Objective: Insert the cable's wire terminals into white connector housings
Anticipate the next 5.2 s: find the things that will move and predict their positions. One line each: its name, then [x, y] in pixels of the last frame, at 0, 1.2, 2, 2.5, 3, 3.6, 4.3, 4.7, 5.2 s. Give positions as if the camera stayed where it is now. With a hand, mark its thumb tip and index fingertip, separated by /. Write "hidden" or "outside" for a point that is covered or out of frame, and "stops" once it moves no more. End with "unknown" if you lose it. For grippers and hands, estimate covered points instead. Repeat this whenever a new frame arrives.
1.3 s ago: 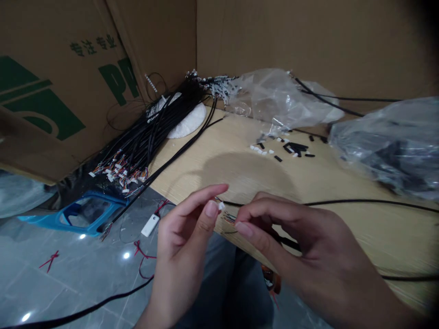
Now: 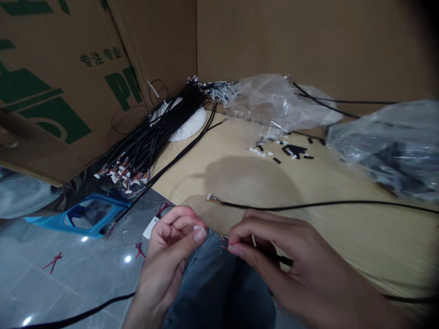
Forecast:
white connector housing: [206, 232] [213, 243] [222, 259] [217, 266] [213, 262] [240, 253] [228, 239] [232, 234] [238, 232]
black cable with colored wire ends: [281, 260] [280, 264] [291, 272] hidden hidden [262, 283] [264, 284] [306, 281] [302, 297]
left hand: [208, 227]/[197, 213] [216, 240]/[207, 223] [225, 254]/[222, 238] [219, 265]/[213, 242] [218, 257]/[208, 251] [240, 255]/[242, 242] [244, 243]/[232, 224] [243, 240]/[228, 221] [249, 241]/[245, 225]
right hand: [232, 240]/[230, 257] [230, 246]/[234, 267] [244, 258]/[246, 269] unknown

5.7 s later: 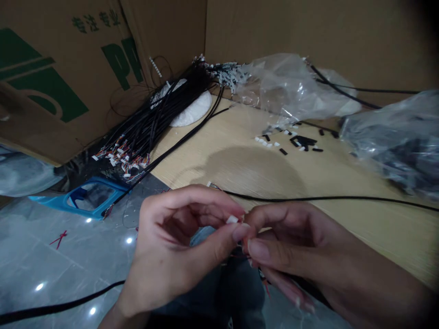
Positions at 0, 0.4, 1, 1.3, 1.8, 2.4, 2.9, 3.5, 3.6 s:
white connector housing: [233, 220] [241, 216] [253, 212] [252, 209] [264, 221] [268, 223] [271, 229] [283, 239] [284, 242]
black cable with colored wire ends: [302, 284] [308, 289] [303, 289] [305, 286] [315, 285] [314, 286] [315, 289] [285, 277] [286, 279]
left hand: [245, 231]/[251, 211] [245, 225]/[251, 201] [263, 210]/[265, 202] [252, 203]/[255, 191] [268, 214]/[271, 204] [274, 218]/[275, 208] [279, 224]/[285, 201] [288, 233]/[292, 222] [290, 236]/[292, 227]
right hand: [239, 247]/[244, 253] [239, 244]/[251, 257] [253, 243]/[261, 270] [257, 239]/[266, 266] [264, 239]/[274, 263] [273, 243]/[276, 258] [269, 249]/[273, 262] [268, 251]/[270, 252] [269, 255]/[269, 256]

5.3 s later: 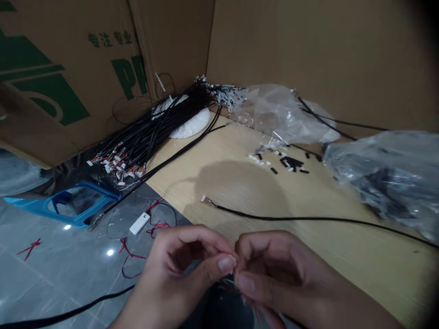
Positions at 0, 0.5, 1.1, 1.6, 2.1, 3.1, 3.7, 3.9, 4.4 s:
white connector housing: hidden [198, 257] [214, 246] hidden hidden hidden hidden hidden hidden
black cable with colored wire ends: [285, 318] [247, 292] [232, 267] hidden hidden hidden hidden hidden hidden
left hand: [237, 255]/[235, 258] [205, 243]/[203, 252] [214, 256]/[208, 239] unknown
right hand: [228, 282]/[238, 279] [218, 278]/[206, 284] [226, 269]/[227, 269] unknown

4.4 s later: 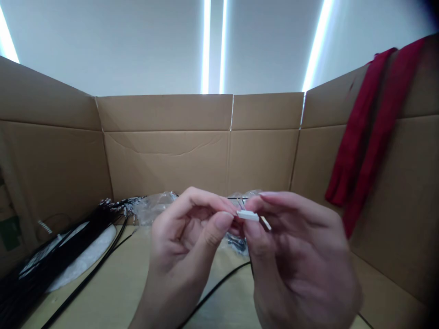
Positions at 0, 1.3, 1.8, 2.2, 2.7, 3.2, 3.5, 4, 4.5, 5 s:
white connector housing: [248, 216] [244, 208] [244, 209] [245, 204] [245, 207] [248, 213] [245, 213] [238, 212] [239, 212] [243, 220]
black cable with colored wire ends: [252, 265] [264, 275] [264, 273] [258, 270] [258, 270] [265, 271] [261, 269] [260, 263] [263, 263] [267, 271]
left hand: [229, 210]/[238, 213] [241, 211]/[248, 206] [240, 214]/[244, 208] [240, 214]/[242, 205] [241, 219]/[237, 198] [253, 218]/[235, 192] [257, 221]/[250, 215] [248, 214]/[256, 219] [250, 215]/[255, 215] [249, 224]/[258, 228]
right hand: [250, 219]/[262, 195] [251, 219]/[247, 218] [252, 215]/[250, 215] [255, 213]/[249, 210] [247, 215]/[244, 214] [258, 212]/[257, 209] [252, 216]/[255, 210] [249, 211]/[255, 204] [254, 214]/[261, 206] [247, 222]/[251, 219]

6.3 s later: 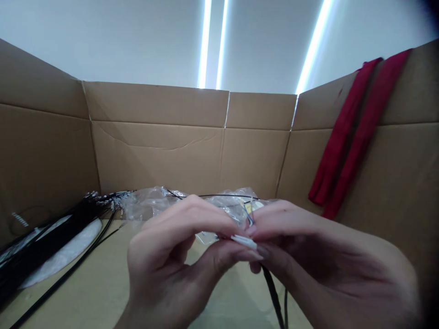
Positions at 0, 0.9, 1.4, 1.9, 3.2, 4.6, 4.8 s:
white connector housing: [244, 241] [239, 226] [221, 224] [218, 212] [227, 211] [227, 219] [227, 220]
black cable with colored wire ends: [273, 291] [259, 286] [256, 285] [252, 282] [249, 275] stops
left hand: [261, 239]/[255, 245] [236, 225]/[246, 227] [233, 225]/[236, 229] [228, 221]/[232, 217] [226, 211]/[235, 213] [225, 216]/[240, 216] [229, 217]/[241, 220]
right hand: [245, 238]/[249, 239] [251, 239]/[256, 260] [227, 239]/[227, 245] [228, 220]/[226, 228] [232, 222]/[233, 237] stops

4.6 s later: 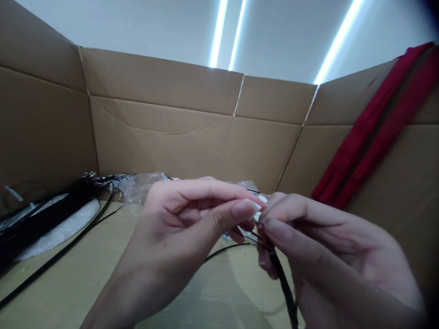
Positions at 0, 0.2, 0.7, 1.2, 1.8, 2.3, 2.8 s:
white connector housing: [258, 212] [259, 212] [256, 204] [257, 205] [258, 204] [260, 199] [255, 202]
black cable with colored wire ends: [283, 281] [284, 282] [278, 281] [280, 279] [281, 280] [279, 279] [273, 278]
left hand: [253, 207]/[281, 209] [260, 209]/[283, 214] [257, 199]/[269, 202] [254, 205]/[277, 202] [259, 204]/[273, 205] [262, 205]/[267, 204] [246, 202]/[256, 201]
right hand: [264, 216]/[263, 239] [261, 215]/[262, 236] [251, 210]/[250, 222] [256, 207]/[252, 220] [250, 209]/[247, 224] [250, 208]/[251, 219] [256, 219]/[256, 226]

